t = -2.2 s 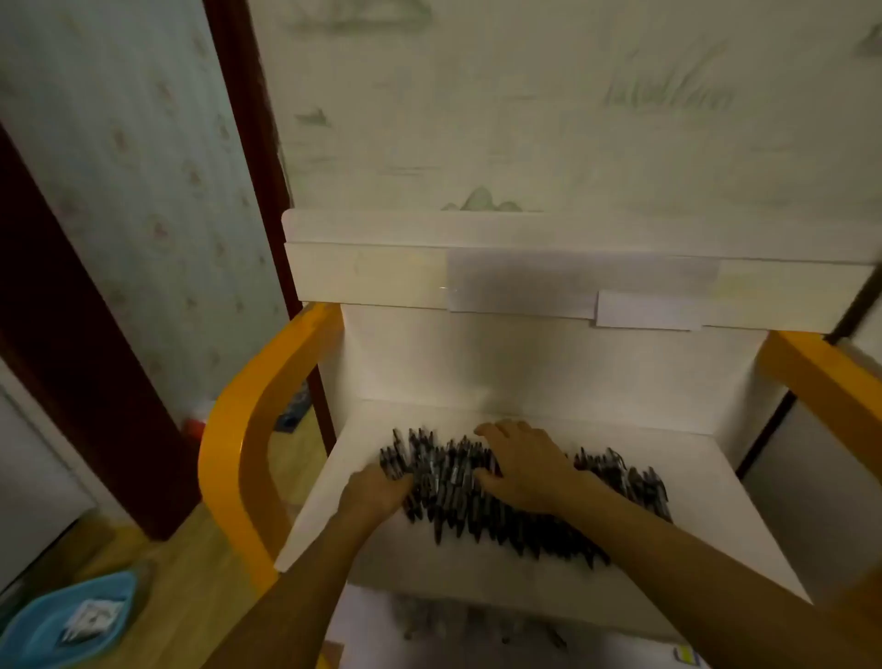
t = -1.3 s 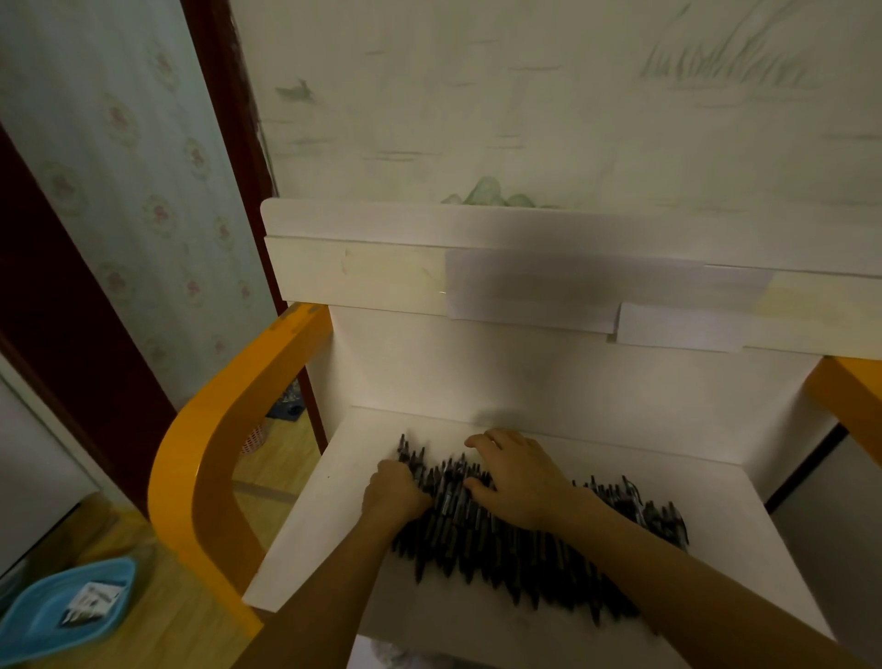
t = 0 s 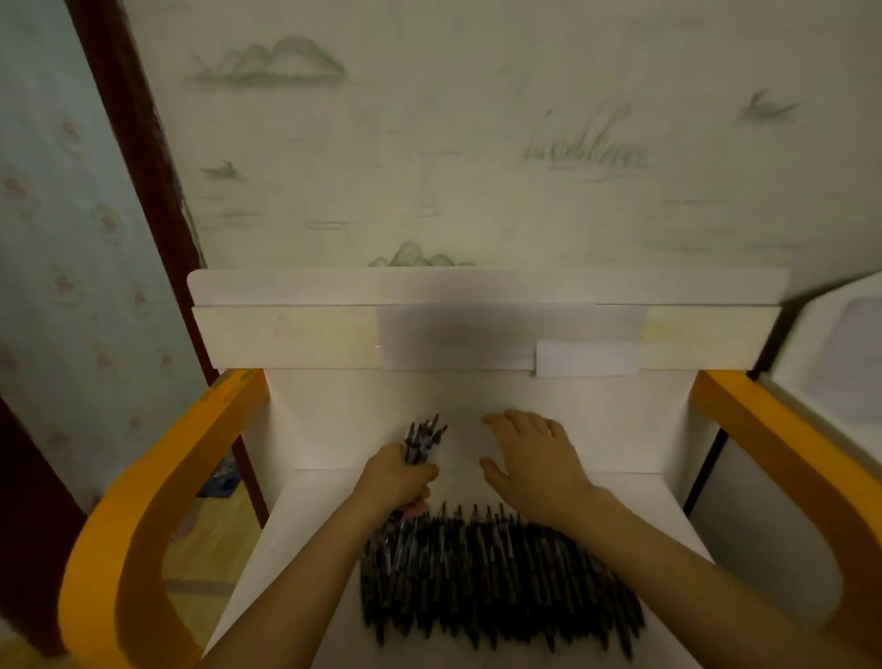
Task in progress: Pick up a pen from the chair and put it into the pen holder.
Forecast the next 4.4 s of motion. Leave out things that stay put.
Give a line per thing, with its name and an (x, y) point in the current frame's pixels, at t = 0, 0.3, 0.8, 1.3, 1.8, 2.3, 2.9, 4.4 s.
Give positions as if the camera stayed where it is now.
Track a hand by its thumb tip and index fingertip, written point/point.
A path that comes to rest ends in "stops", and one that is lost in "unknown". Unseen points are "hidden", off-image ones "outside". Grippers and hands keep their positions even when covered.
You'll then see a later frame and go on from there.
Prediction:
first bunch of black pens: (416, 452) (500, 421) outside outside outside outside outside outside
left hand: (435, 471)/(427, 475) (536, 432)/(524, 435) outside outside outside outside outside outside
right hand: (480, 454)/(484, 409) (572, 426)/(579, 376) outside outside outside outside outside outside

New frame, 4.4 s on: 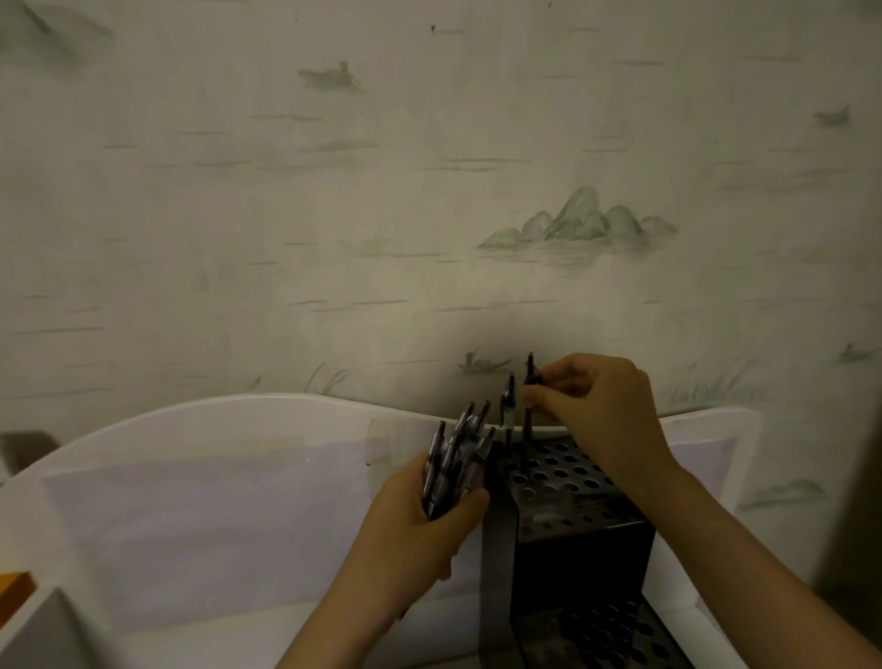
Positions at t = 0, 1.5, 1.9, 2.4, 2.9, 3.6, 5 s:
first bunch of black pens: (451, 469) (469, 465) (458, 467) (461, 468) (492, 472) (486, 463) (507, 478)
black click pen: hidden (578, 376) (559, 390) (553, 404) stops
black click pen: hidden hidden hidden hidden (532, 447) (594, 372) (605, 408)
left hand: (480, 488)/(474, 486) (492, 466)/(481, 500) (484, 469)/(471, 504) (484, 472)/(470, 506) (526, 481)/(528, 502) (518, 466)/(502, 496) (544, 479)/(536, 506)
right hand: (520, 391)/(532, 381) (582, 342)/(580, 335) (557, 361)/(555, 351) (547, 392)/(552, 369) (521, 447)/(518, 454) (589, 343)/(589, 340) (620, 370)/(610, 374)

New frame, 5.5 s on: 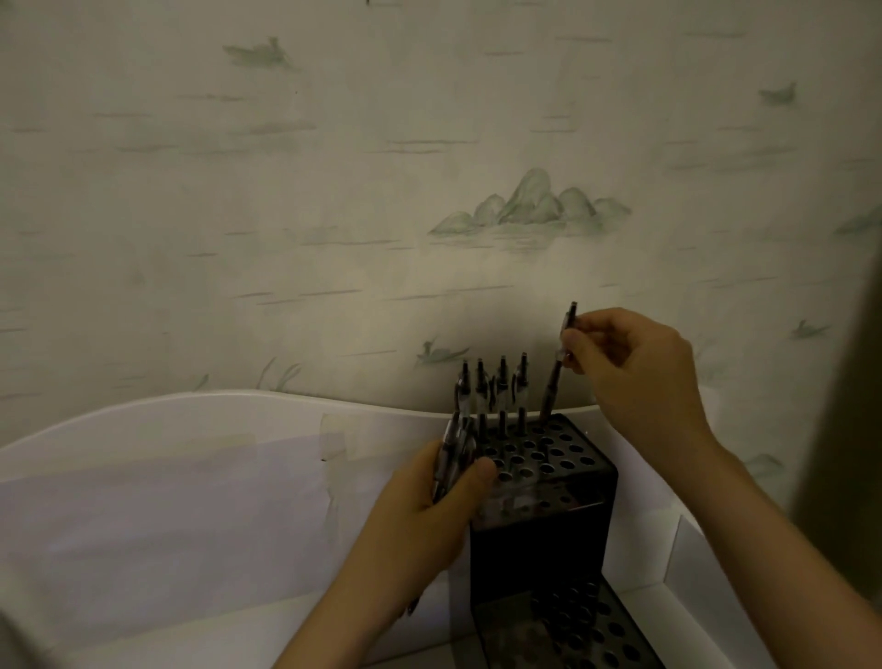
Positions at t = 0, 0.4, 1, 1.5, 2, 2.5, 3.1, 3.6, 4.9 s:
first bunch of black pens: (452, 462) (449, 455) (472, 454) (469, 449) (453, 443) (460, 440) hidden hidden hidden
black click pen: (558, 364) (539, 391) stops
black click pen: hidden hidden (491, 438) (575, 352) (573, 373) (558, 389) (561, 412) stops
black click pen: hidden hidden hidden hidden hidden hidden (478, 440) (488, 366) (475, 425)
left hand: (484, 461)/(479, 492) (450, 468)/(469, 470) (484, 460)/(500, 469) (486, 459)/(498, 465) (468, 452)/(468, 477) (461, 464)/(488, 467) (481, 467)/(503, 461) (398, 448)/(410, 427) (251, 599)/(232, 545)
right hand: (567, 334)/(566, 327) (538, 375)/(540, 373) (504, 433)/(500, 415) (603, 313)/(601, 305) (576, 345)/(574, 334) (555, 377)/(554, 365) (479, 424)/(474, 411) (498, 325)/(497, 314) (303, 576)/(290, 498)

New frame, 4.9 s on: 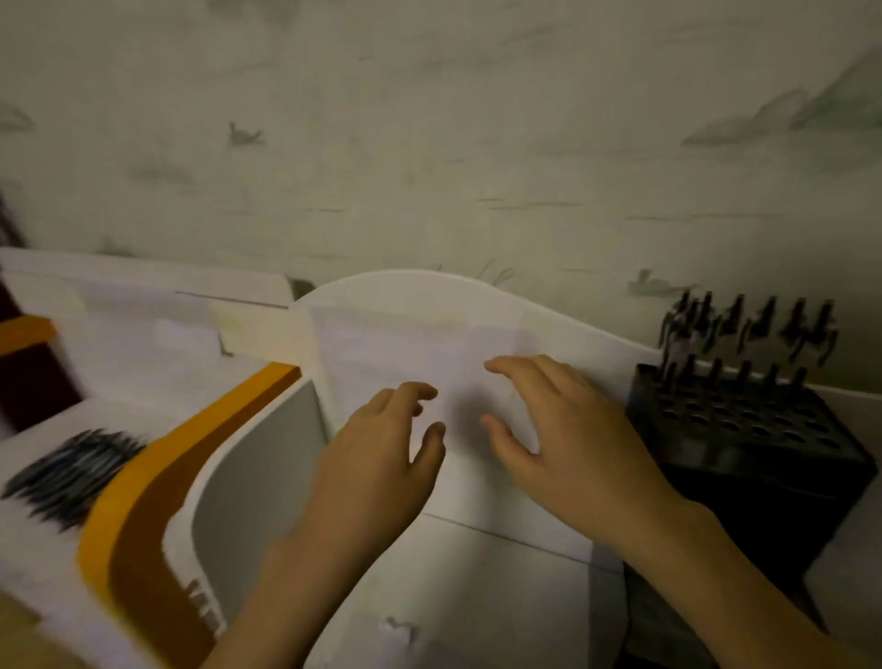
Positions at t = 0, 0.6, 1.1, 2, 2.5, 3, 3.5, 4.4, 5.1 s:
second bunch of black pens: hidden hidden hidden hidden (41, 454) (57, 452) (53, 450) (42, 374) outside
left hand: (445, 420)/(439, 380) (158, 531)/(145, 471) outside outside (38, 454)/(30, 464) (65, 463)/(62, 450) (67, 445)/(62, 442) (51, 377)/(51, 379) outside
right hand: (484, 416)/(485, 359) (186, 523)/(201, 461) outside outside/(24, 424) (22, 435)/(58, 416) (47, 429)/(83, 412) (52, 421)/(86, 409) (4, 373)/(45, 353) outside

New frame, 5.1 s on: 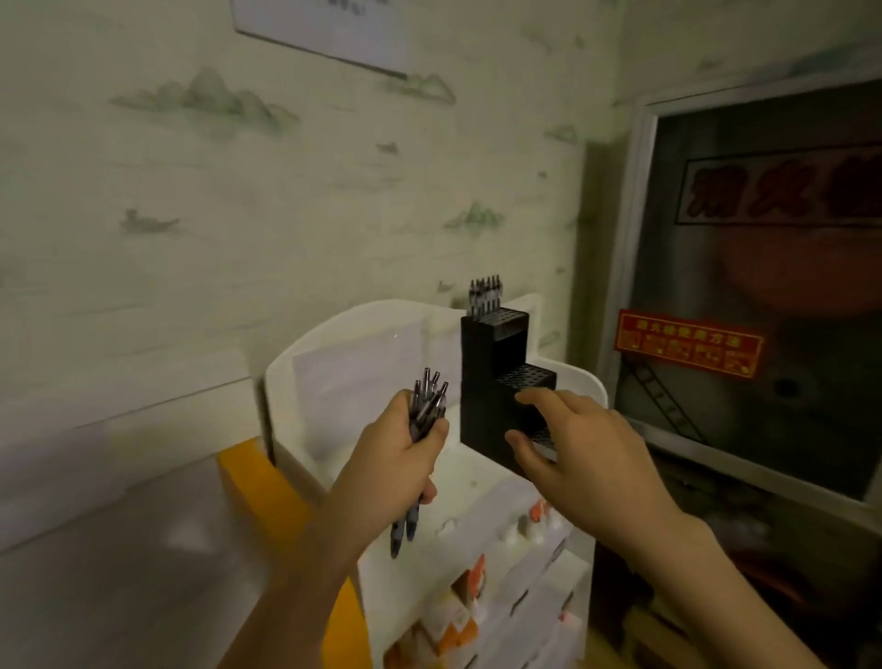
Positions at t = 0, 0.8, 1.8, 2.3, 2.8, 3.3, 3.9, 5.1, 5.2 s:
second bunch of black pens: (420, 428) (544, 357) (511, 310) (486, 308) (486, 307) (501, 301) (482, 307) stops
black click pen: hidden hidden (533, 274) (501, 280) (497, 291) (501, 280) hidden hidden hidden
black click pen: hidden hidden hidden hidden hidden (502, 293) (517, 264) (498, 295) (499, 293)
left hand: (449, 416)/(444, 423) (556, 347)/(553, 350) (518, 309)/(518, 316) (492, 306)/(493, 314) (495, 306)/(494, 312) (510, 304)/(516, 304) (491, 305)/(491, 311) (492, 303)/(497, 303) (493, 304)/(497, 305)
right hand: (513, 429)/(519, 387) (581, 347)/(578, 327) (538, 258)/(536, 259) (497, 268)/(496, 264) (492, 289)/(493, 280) (509, 293)/(496, 293) (522, 252)/(520, 252) (495, 286)/(491, 284) (498, 283)/(495, 278)

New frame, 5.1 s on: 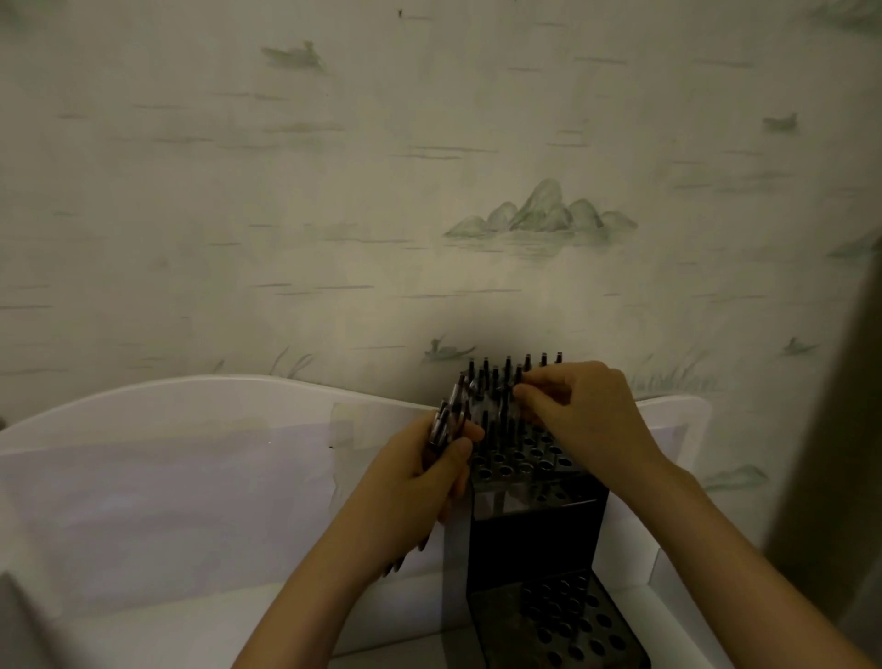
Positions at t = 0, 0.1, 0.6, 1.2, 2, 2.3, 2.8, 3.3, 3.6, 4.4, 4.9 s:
second bunch of black pens: (444, 433) (446, 433) (469, 439) (447, 424) (476, 444) (495, 449) (465, 434) (461, 423) (462, 423) hidden hidden
black click pen: hidden hidden (497, 406) (552, 375) (533, 404) hidden hidden hidden hidden hidden hidden
black click pen: hidden hidden hidden hidden hidden (505, 438) (596, 351) (567, 375) (565, 377) hidden hidden
black click pen: hidden hidden hidden hidden hidden hidden hidden hidden hidden (482, 427) (560, 373)
left hand: (462, 436)/(480, 436) (465, 439)/(481, 441) (498, 443)/(507, 467) (472, 418)/(485, 416) (494, 449)/(491, 471) (518, 459)/(518, 465) (489, 433)/(489, 456) (466, 448)/(472, 453) (463, 445)/(476, 450) (479, 454)/(499, 456) (503, 443)/(520, 442)
right hand: (513, 385)/(511, 376) (515, 382)/(522, 365) (508, 414)/(492, 404) (556, 356)/(553, 351) (532, 410)/(545, 407) (511, 455)/(502, 438) (617, 327)/(620, 317) (573, 348)/(572, 334) (570, 348)/(568, 337) (533, 401)/(546, 381) (604, 340)/(599, 334)

